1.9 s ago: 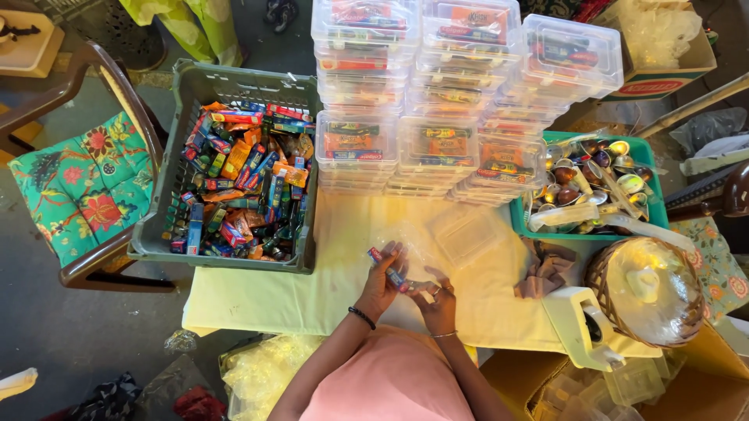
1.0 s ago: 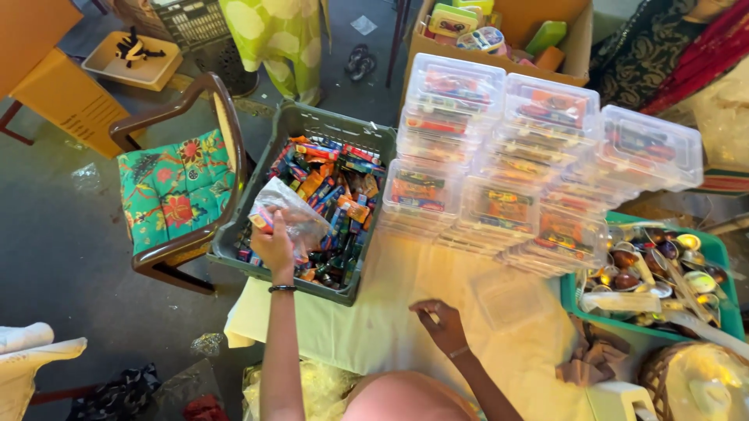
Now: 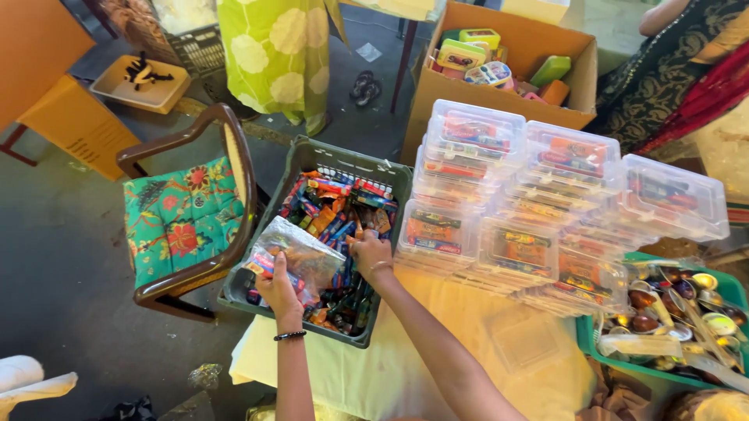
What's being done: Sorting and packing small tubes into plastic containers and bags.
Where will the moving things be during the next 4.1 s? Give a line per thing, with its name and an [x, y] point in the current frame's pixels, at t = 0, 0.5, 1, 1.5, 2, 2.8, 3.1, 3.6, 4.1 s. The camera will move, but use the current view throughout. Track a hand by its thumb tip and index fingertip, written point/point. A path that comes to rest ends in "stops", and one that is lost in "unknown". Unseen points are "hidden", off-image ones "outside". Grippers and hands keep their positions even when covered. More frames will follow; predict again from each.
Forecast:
clear plastic bag with red-blue toothpaste tube: [294, 260] [300, 253] [429, 300] [445, 330] [456, 339] [417, 305] [297, 260] [303, 254] [308, 261]
orange packet: [380, 221] [417, 285] [470, 364] [501, 389] [488, 373] [422, 302] [295, 263] [298, 259] [304, 262]
left hand: [277, 254]/[278, 269] [286, 250]/[286, 256] [428, 299]/[424, 289] [444, 320]/[441, 317] [455, 329]/[455, 321] [424, 307]/[423, 298] [302, 258]/[296, 259] [306, 259]/[299, 258] [312, 271]/[310, 259]
right hand: [353, 253]/[353, 254] [419, 299]/[423, 282] [487, 375]/[485, 361] [518, 395]/[516, 385] [491, 382]/[503, 381] [480, 395]/[476, 383] [461, 374]/[454, 369] [359, 320]/[359, 321] [377, 322]/[367, 301]

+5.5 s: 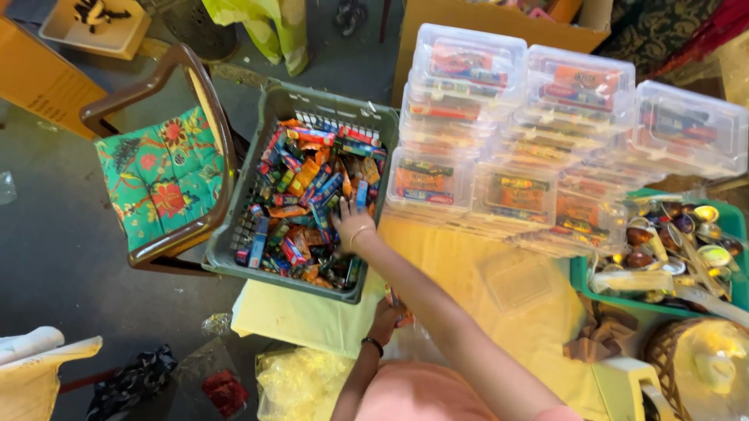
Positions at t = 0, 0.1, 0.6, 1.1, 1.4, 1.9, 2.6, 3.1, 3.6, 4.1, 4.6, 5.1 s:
clear plastic bag with red-blue toothpaste tube: [401, 315] [404, 318] [406, 310] [410, 269] [417, 277] [433, 296] [455, 291] [434, 280] [429, 295] [429, 299] [432, 299] [438, 302]
orange packet: [404, 313] [403, 311] [401, 300] [416, 265] [422, 271] [436, 288] [452, 281] [428, 274] [419, 288] [419, 292] [422, 292] [431, 296]
dark green bottle-shaped sachet: hidden hidden [340, 230] [465, 284] [470, 305] [487, 302] [477, 280] [437, 262] [430, 277] [432, 283] [433, 283] [444, 286]
clear hinged plastic container: [518, 281] [518, 281] [518, 281] [518, 281] [518, 281] [518, 281] [518, 281] [518, 281] [500, 278] [493, 308] [491, 312] [472, 315]
left hand: [408, 304]/[409, 299] [408, 306]/[408, 301] [408, 302]/[408, 294] [416, 259]/[415, 255] [421, 266]/[415, 256] [437, 286]/[433, 275] [455, 288]/[454, 280] [432, 282]/[435, 278] [423, 294]/[424, 289] [424, 298]/[426, 293] [426, 299]/[427, 293] [434, 301]/[434, 294]
right hand: [337, 249]/[334, 208] [341, 258]/[333, 218] [360, 224]/[357, 219] [490, 303]/[485, 295] [493, 316]/[493, 309] [504, 315]/[506, 306] [498, 305]/[508, 292] [497, 301]/[510, 275] [521, 297]/[541, 291] [528, 314]/[535, 300] [517, 323]/[514, 301] [497, 325]/[502, 322]

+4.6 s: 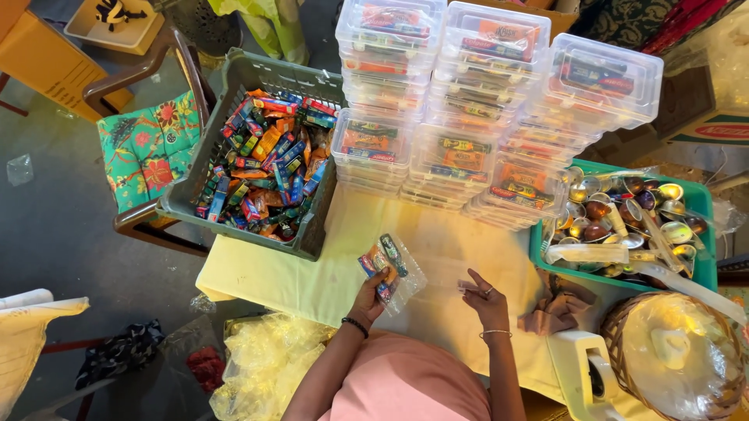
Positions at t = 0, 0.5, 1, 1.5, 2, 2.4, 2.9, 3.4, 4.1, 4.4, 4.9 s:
clear plastic bag with red-blue toothpaste tube: [391, 270] [396, 272] [402, 282] [401, 282] [397, 280] [398, 279] stops
orange packet: [382, 263] [389, 266] [400, 277] [399, 278] [396, 277] stops
dark green bottle-shaped sachet: [393, 255] [403, 258] [417, 274] [415, 278] [409, 278] stops
clear hinged plastic container: [439, 278] [420, 280] [412, 281] stops
left hand: [385, 269]/[388, 264] [391, 271]/[394, 265] [403, 282]/[402, 278] [402, 284]/[402, 280] [400, 284]/[398, 280] [401, 279]/[398, 277] [388, 280]/[390, 278] [392, 300]/[386, 267] [390, 302]/[382, 276] [386, 300]/[381, 277] [396, 297]/[390, 279]
right hand: [468, 293]/[467, 272] [447, 293]/[456, 293] [460, 297]/[466, 290] stops

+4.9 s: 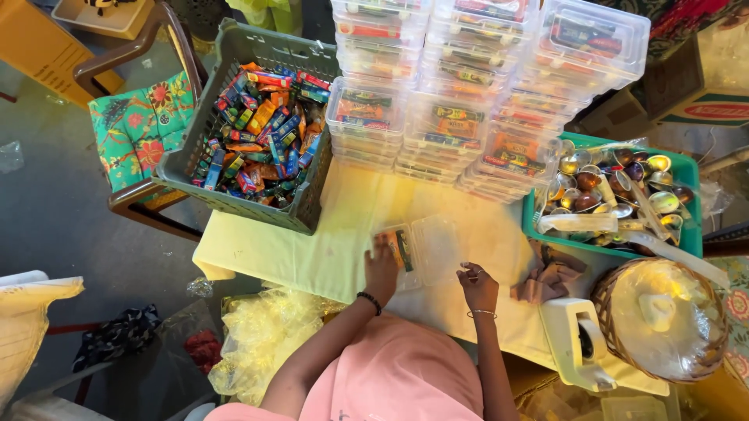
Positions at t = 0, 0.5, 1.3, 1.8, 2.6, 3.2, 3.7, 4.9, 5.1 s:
clear plastic bag with red-blue toothpaste tube: [396, 250] [400, 243] [409, 246] stops
orange packet: [392, 248] [398, 247] [409, 246] stops
dark green bottle-shaped sachet: [404, 250] [409, 247] [418, 240] [419, 241] hidden hidden hidden hidden hidden
left hand: [392, 272]/[386, 255] [424, 267]/[408, 232] [394, 251]/[382, 228] [388, 239]/[381, 233] [392, 247]/[382, 237] [398, 258]/[381, 236] [394, 249]/[381, 236] [391, 246]/[398, 238] [388, 247]/[390, 249]
right hand: [459, 271]/[464, 264] [453, 254]/[457, 248] [408, 283]/[422, 274] [415, 275]/[430, 267] [419, 279]/[433, 269] [415, 279]/[428, 268] [414, 282]/[425, 270] stops

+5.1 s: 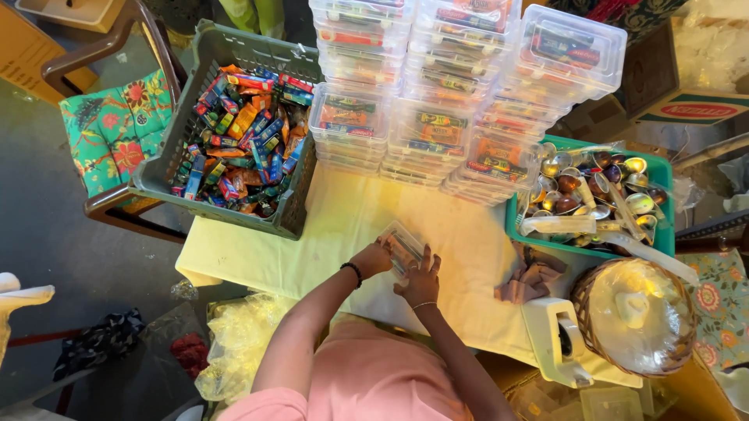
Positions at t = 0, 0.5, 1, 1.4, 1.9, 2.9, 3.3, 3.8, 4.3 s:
clear plastic bag with red-blue toothpaste tube: [401, 250] [398, 250] [402, 250] [403, 253] [404, 256] [510, 208] [515, 142] stops
orange packet: [401, 250] [398, 250] [402, 250] [403, 253] [404, 256] [507, 207] [510, 141] stops
clear hinged plastic container: [401, 249] [399, 249] [403, 249] [404, 252] [404, 255] [513, 209] [519, 142] [512, 142] [512, 142]
left hand: [375, 255]/[377, 257] [376, 262]/[377, 263] [378, 256]/[381, 248] [377, 257]/[383, 247] [375, 257]/[384, 246] [368, 291]/[386, 270] [373, 289]/[388, 271] [314, 183]/[315, 170] [280, 169]/[255, 156]
right hand: [397, 288]/[409, 276] [395, 287]/[407, 276] [395, 286]/[410, 275] [396, 284]/[411, 274] [398, 285]/[411, 273] [504, 250]/[522, 215] [516, 179]/[517, 152] [413, 270]/[420, 245] [412, 272]/[419, 249]

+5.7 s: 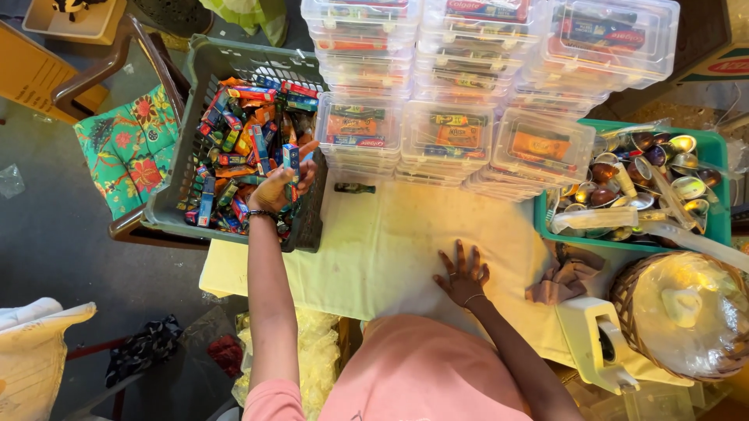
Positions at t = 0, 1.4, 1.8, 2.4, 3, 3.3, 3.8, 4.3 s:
small red toothpaste tube: [290, 170] [386, 200] stops
orange packet: hidden hidden [262, 152] [289, 139] [388, 225] stops
small empty clear plastic bag: hidden hidden hidden hidden [684, 286] [691, 290] [662, 284] [487, 265]
left hand: [289, 168]/[316, 146] [274, 166]/[269, 171] [259, 151]/[255, 155] [284, 152]/[283, 152] [396, 273]/[397, 261] [392, 270]/[393, 261] [433, 266]/[440, 255] [466, 261]/[465, 260]
right hand: [435, 278]/[440, 253] [386, 412]/[349, 403] unknown

